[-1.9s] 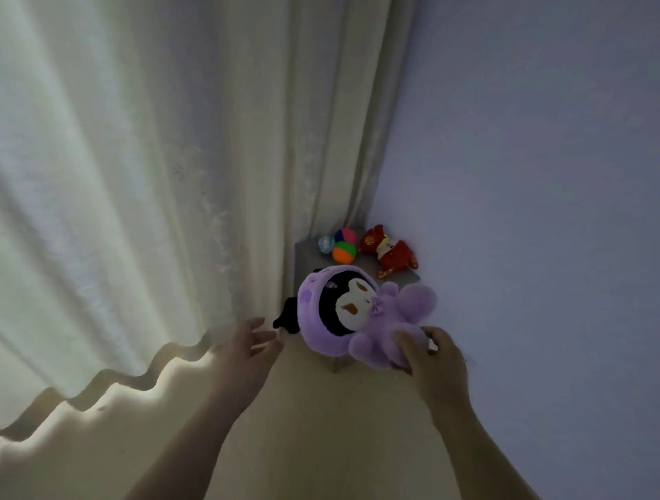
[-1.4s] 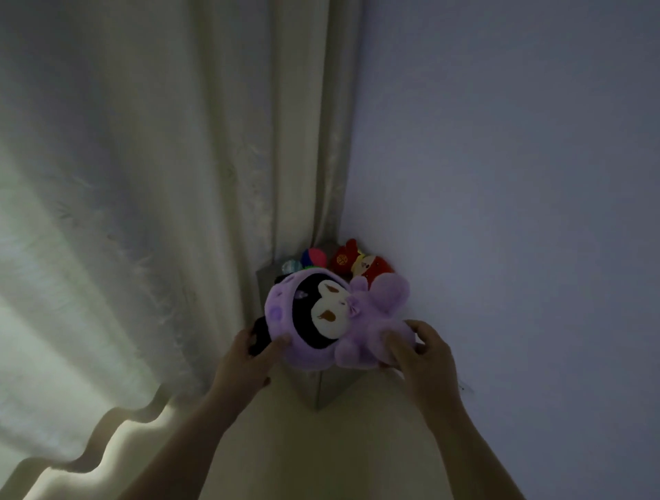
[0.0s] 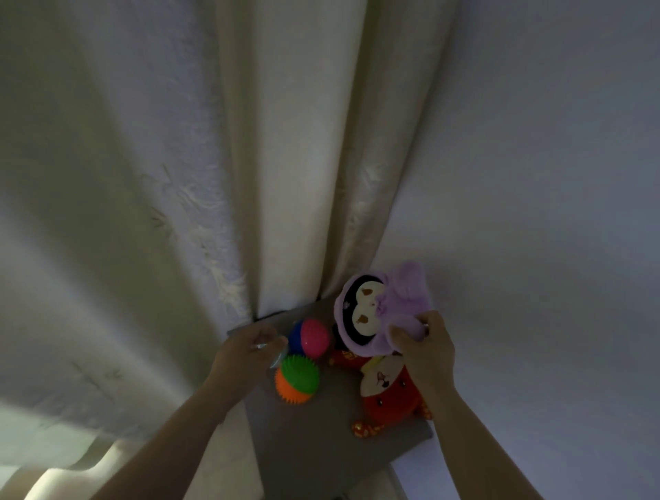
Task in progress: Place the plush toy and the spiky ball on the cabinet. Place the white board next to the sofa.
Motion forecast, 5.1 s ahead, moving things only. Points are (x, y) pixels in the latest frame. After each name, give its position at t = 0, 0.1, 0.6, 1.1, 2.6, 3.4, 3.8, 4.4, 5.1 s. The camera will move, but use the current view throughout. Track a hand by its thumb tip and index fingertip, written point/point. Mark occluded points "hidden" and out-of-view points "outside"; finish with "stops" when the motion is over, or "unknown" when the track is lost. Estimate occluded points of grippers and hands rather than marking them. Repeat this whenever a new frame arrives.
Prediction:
purple plush toy: (382, 309) (383, 298) (364, 270) (353, 290) hidden hidden hidden hidden hidden
left hand: (287, 339)/(279, 338) (283, 330)/(279, 325) (295, 310)/(293, 307) (291, 317)/(286, 314) unknown
right hand: (393, 331)/(409, 327) (390, 320)/(405, 319) (365, 290)/(375, 278) (365, 309)/(371, 292) unknown

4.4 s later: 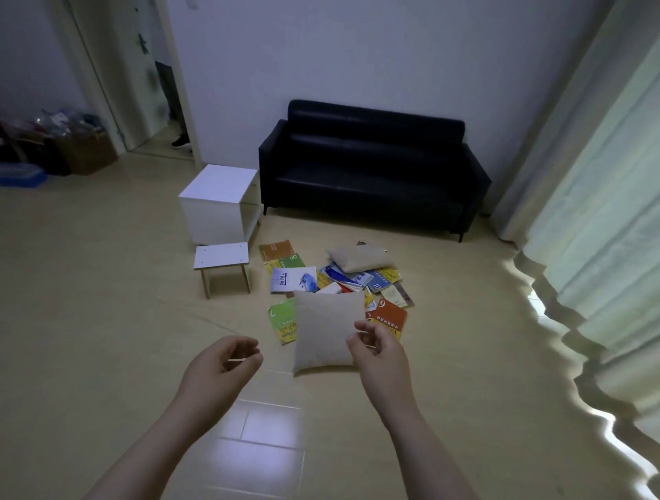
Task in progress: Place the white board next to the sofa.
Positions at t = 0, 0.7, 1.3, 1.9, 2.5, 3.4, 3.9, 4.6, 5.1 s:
left hand: (258, 356)/(260, 345) (220, 213)/(222, 210) (178, 168)/(181, 165) (164, 143)/(167, 142) (170, 124)/(172, 124) (176, 106)/(179, 106) (196, 100)/(199, 100) (205, 100)/(208, 102) (212, 114)/(214, 115)
right hand: (351, 334)/(353, 322) (273, 199)/(274, 193) (222, 164)/(226, 161) (199, 142)/(203, 140) (198, 129)/(201, 129) (191, 119)/(194, 118) (202, 112)/(206, 113) (182, 111)/(185, 113) (186, 120)/(188, 123)

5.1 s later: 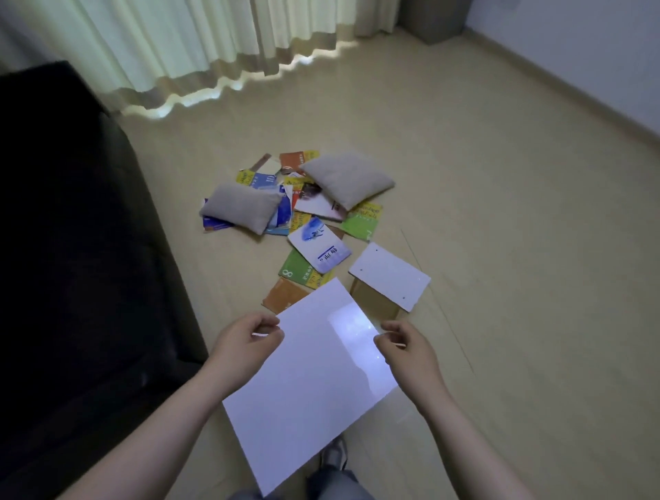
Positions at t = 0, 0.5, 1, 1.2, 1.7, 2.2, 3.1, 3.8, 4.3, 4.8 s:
white board-topped side table: (307, 376) (307, 376) (307, 376) (307, 376) (309, 378) (307, 381) (304, 390) (351, 385) (383, 339) (438, 279)
left hand: (279, 327)/(280, 318) (288, 316)/(291, 310) (278, 326)/(271, 313) (281, 331)/(273, 314) (291, 336)/(280, 322) (292, 332)/(282, 318) (280, 341)/(264, 326) (306, 360)/(286, 323) (349, 304)/(320, 291) (411, 228)/(379, 226)
right hand: (380, 335)/(381, 322) (373, 375)/(378, 368) (336, 395)/(350, 405) (334, 396)/(354, 409) (337, 393)/(363, 412) (338, 394)/(356, 415) (356, 400)/(368, 417) (427, 420)/(449, 437) (477, 349)/(494, 368) (538, 268)/(556, 286)

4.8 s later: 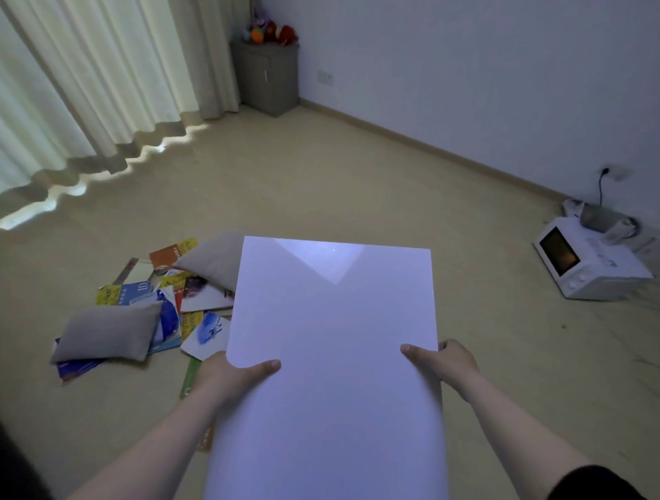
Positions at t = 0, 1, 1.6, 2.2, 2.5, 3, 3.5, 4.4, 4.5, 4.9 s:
white board-topped side table: (332, 371) (436, 238) (430, 168) (419, 133) (392, 120) (350, 91) (318, 77) (251, 60) (244, 59) (218, 57)
left hand: (276, 354)/(247, 353) (402, 230)/(379, 236) (407, 155)/(379, 175) (397, 131)/(371, 147) (371, 120)/(354, 134) (331, 96)/(321, 101) (303, 76)/(293, 95) (236, 63)/(232, 75) (230, 61)/(228, 76) (205, 60)/(205, 68)
right hand: (403, 348)/(423, 354) (478, 225)/(484, 245) (461, 157)/(468, 179) (442, 116)/(447, 136) (412, 110)/(419, 122) (366, 76)/(375, 97) (330, 66)/(338, 78) (258, 43)/(267, 63) (252, 42)/(262, 63) (220, 45)/(229, 57)

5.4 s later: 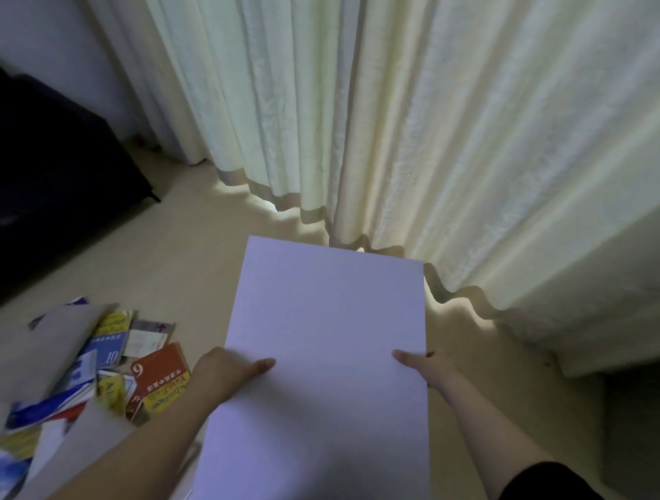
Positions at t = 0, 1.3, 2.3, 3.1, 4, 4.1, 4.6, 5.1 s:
white board-topped side table: (325, 369) (283, 241) (248, 202) (226, 182) (211, 195) (212, 197) stops
left hand: (272, 355)/(234, 377) (253, 181)/(234, 198) (200, 133)/(183, 166) (182, 118)/(177, 147) (168, 146)/(164, 171) (169, 150)/(163, 173) (169, 160)/(162, 180) (174, 163)/(160, 180)
right hand: (391, 350)/(403, 360) (319, 161)/(332, 183) (259, 126)/(271, 134) (226, 106)/(237, 111) (205, 133)/(213, 135) (205, 136)/(217, 141) (204, 143)/(214, 135) (198, 151)/(205, 134)

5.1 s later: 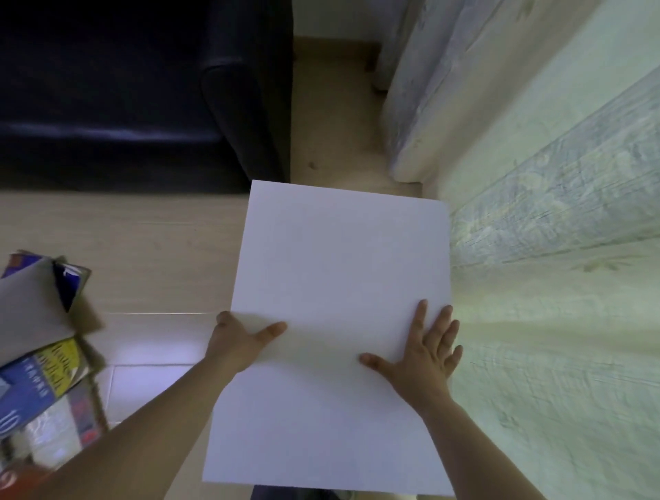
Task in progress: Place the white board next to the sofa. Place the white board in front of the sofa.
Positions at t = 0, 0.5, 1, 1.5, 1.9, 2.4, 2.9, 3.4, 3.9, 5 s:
white board-topped side table: (340, 332) (371, 294) (377, 288) (381, 264) (381, 264) (381, 264) (381, 264) (381, 264) (381, 264) hidden
left hand: (283, 321)/(229, 317) (330, 276)/(271, 276) (339, 263)/(284, 266) (320, 285)/(283, 259) (249, 428)/(233, 390) outside unknown
right hand: (357, 351)/(428, 300) (402, 301)/(459, 247) (412, 286)/(468, 233) (391, 302)/(424, 272) (370, 415)/(386, 368) outside unknown

